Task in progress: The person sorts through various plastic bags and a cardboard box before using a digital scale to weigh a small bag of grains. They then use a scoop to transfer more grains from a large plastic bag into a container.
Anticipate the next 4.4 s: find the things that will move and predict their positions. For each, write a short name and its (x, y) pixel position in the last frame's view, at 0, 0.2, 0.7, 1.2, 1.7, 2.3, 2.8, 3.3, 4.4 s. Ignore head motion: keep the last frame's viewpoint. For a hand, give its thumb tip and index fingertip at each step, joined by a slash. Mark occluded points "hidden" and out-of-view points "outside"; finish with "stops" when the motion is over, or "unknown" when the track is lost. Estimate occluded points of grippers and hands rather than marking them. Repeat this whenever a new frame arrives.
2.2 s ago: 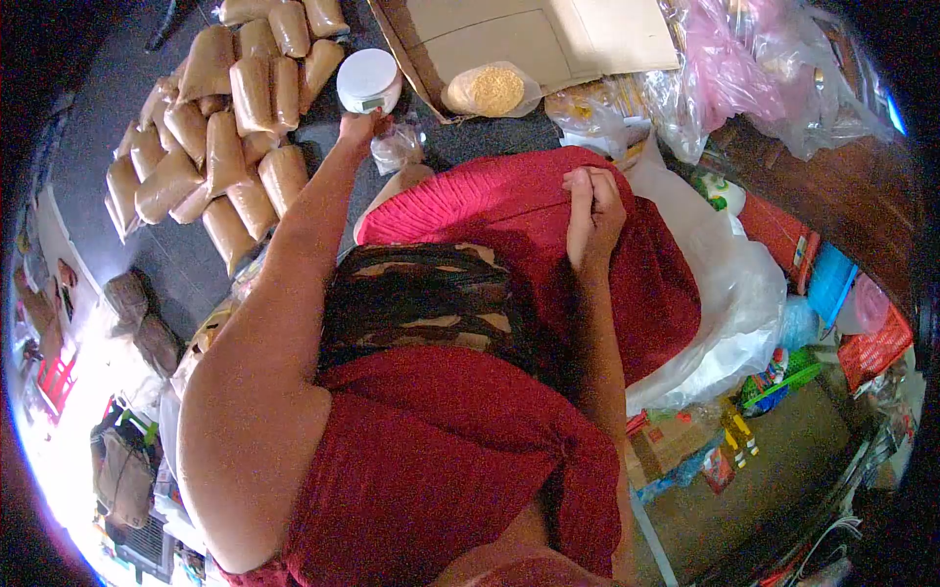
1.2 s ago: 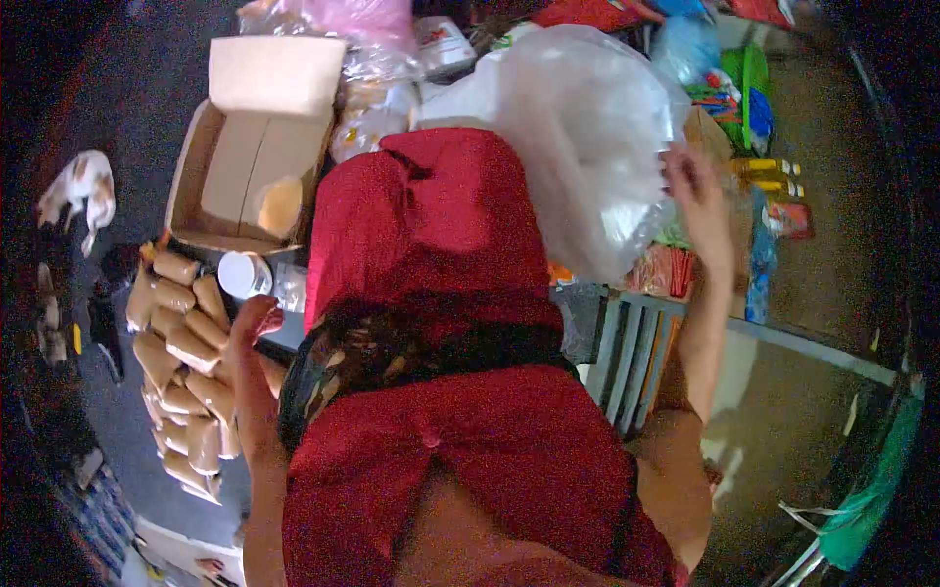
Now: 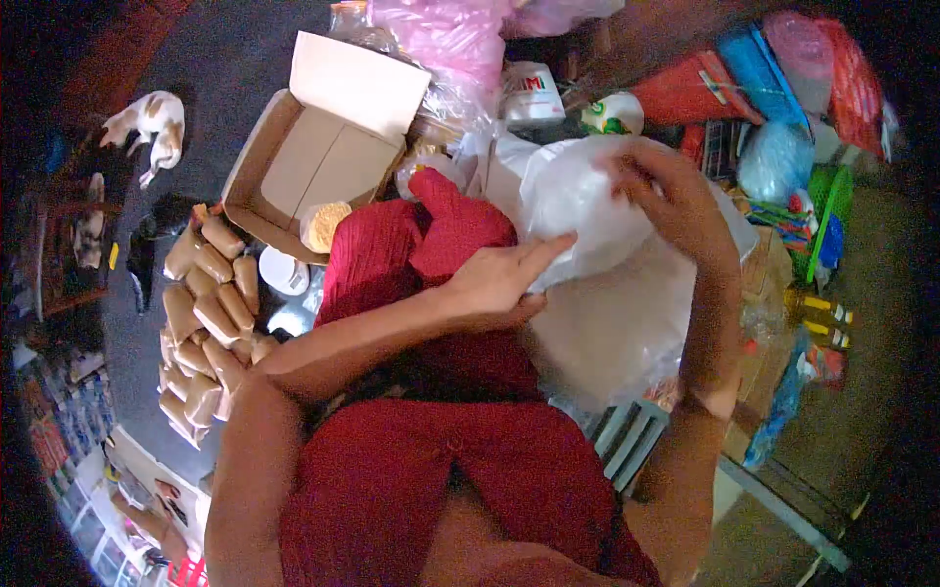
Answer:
large white plastic sack of grains: (609, 264) (607, 257) (629, 262) stops
pink plastic bag: (448, 41) (443, 36) (451, 43) (472, 48) (480, 46) (469, 49) (466, 55) (450, 35) (450, 35)
small clear plastic bag: hidden hidden hidden hidden hidden hidden hidden (391, 65) (421, 354)
left hand: (533, 295)/(565, 236) (532, 288)/(567, 226) (429, 51)/(436, 46) (454, 39)/(453, 24) (472, 54)/(479, 37) (473, 69)/(471, 64) (473, 60)/(478, 48) (372, 90)/(364, 74) (343, 357)/(356, 333)
right hand: (615, 175)/(604, 164) (467, 24)/outside (478, 84)/(476, 80) (506, 73)/(506, 74) (541, 68)/(541, 68) (527, 83)/(524, 82) (527, 81)/(523, 80) (435, 126)/(441, 27) (519, 377)/(519, 355)

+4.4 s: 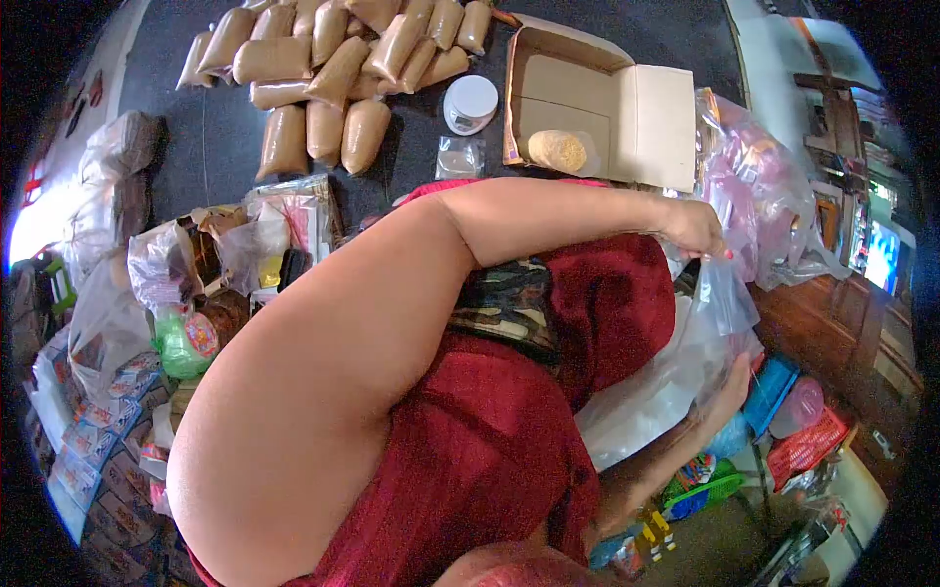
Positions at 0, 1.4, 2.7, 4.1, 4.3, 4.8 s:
large white plastic sack of grains: (661, 389) (661, 389) (661, 389) (661, 389) (661, 389) (675, 362)
small clear plastic bag: (723, 305) (766, 304) (762, 451) (706, 395) (710, 391) (706, 333)
left hand: (718, 263)/(707, 257) (748, 255)/(729, 239) (781, 458)/(780, 460) (711, 380)/(717, 378) (710, 382)/(718, 391) (709, 322)/(719, 326)
right hand: (739, 357)/(733, 350) (728, 302)/(747, 298) (755, 462)/(760, 467) (696, 408)/(714, 407) (695, 401)/(722, 400) (704, 370)/(714, 363)

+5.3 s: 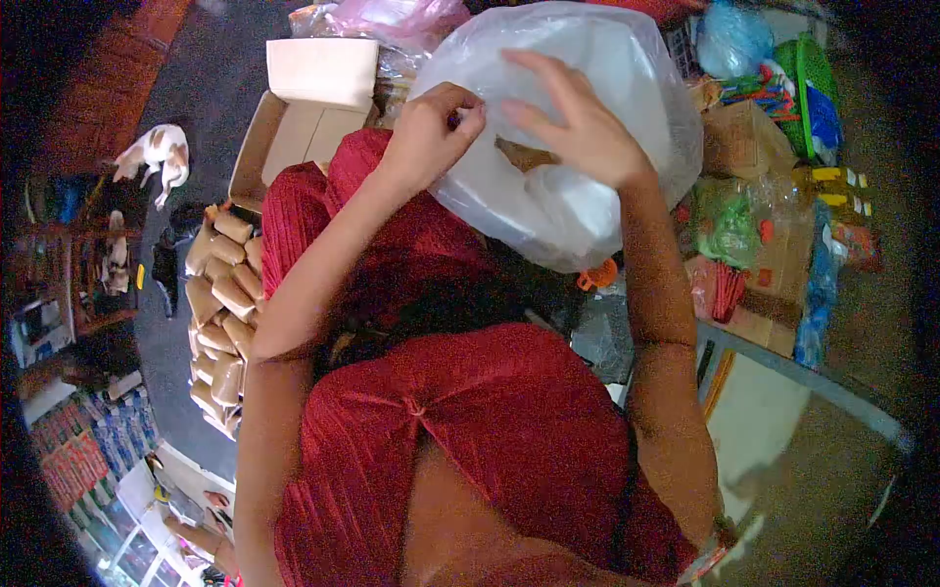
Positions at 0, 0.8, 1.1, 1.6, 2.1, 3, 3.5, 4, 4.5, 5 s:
large white plastic sack of grains: (555, 139) (558, 139) (553, 144) (525, 108) (534, 129) (533, 128) (540, 121) (550, 99) (536, 108) (519, 138)
small clear plastic bag: (482, 129) (455, 119) (464, 143) (405, 51) (440, 108) (454, 103) (474, 80) (492, 59) (444, 73) (427, 103)
translucent plastic scoop cup: hidden hidden hidden (506, 126) hidden hidden (527, 151) (521, 138) (513, 121) (501, 99)
left hand: (479, 113)/(475, 106) (444, 103)/(453, 82) (449, 133)/(464, 117) (386, 36)/(389, 31) (416, 96)/(427, 83) (433, 95)/(450, 92) (439, 49)/(446, 50) (473, 32)/(482, 29) (426, 55)/(441, 51) (385, 84)/(412, 68)
right hand: (519, 112)/(522, 69) (574, 138)/(572, 122) (615, 76)/(661, 45) (667, 44)/(685, 41) (522, 147)/(529, 147) (503, 139)/(510, 143) (511, 128)/(517, 132) (502, 144)/(509, 147) (502, 155)/(510, 157) (522, 107)/(521, 116)

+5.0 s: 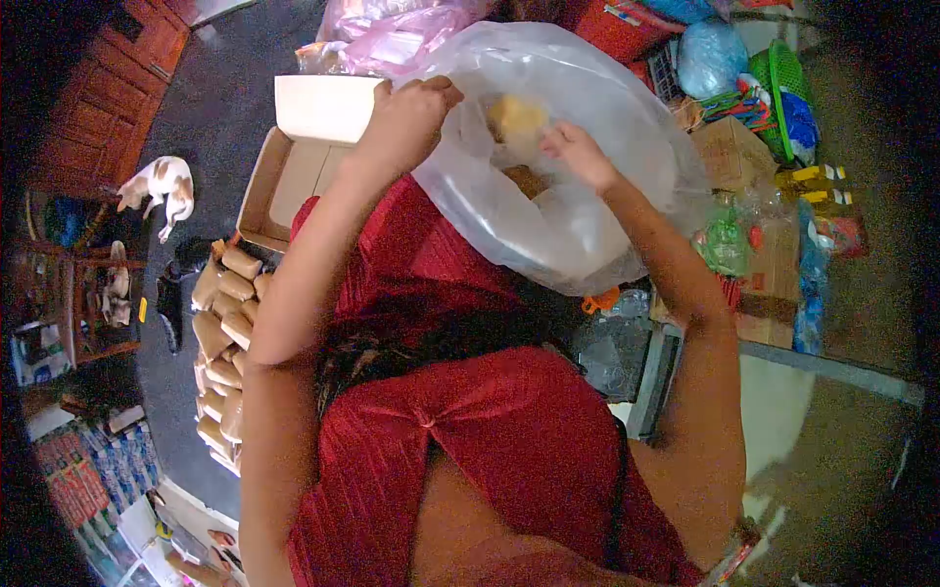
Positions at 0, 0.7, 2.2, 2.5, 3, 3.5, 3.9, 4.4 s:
small clear plastic bag: (467, 129) (519, 149) (541, 173) (540, 159) (524, 152) (513, 148) (515, 150) (525, 153)
translucent plastic scoop cup: (521, 126) (576, 135) (575, 148) (566, 130) (524, 118) (551, 89) (582, 149) (539, 139)
left hand: (429, 110)/(452, 95) (501, 134)/(514, 121) (554, 174)/(554, 129) (554, 159)/(545, 112) (541, 147)/(535, 106) (516, 143)/(505, 99) (511, 145)/(515, 103) (519, 151)/(523, 103)
right hand: (542, 133)/(539, 142) (598, 153)/(602, 131) (595, 160)/(599, 131) (583, 136)/(578, 109) (542, 114)/(525, 105) (589, 115)/(588, 89) (600, 163)/(591, 127) (575, 164)/(521, 132)

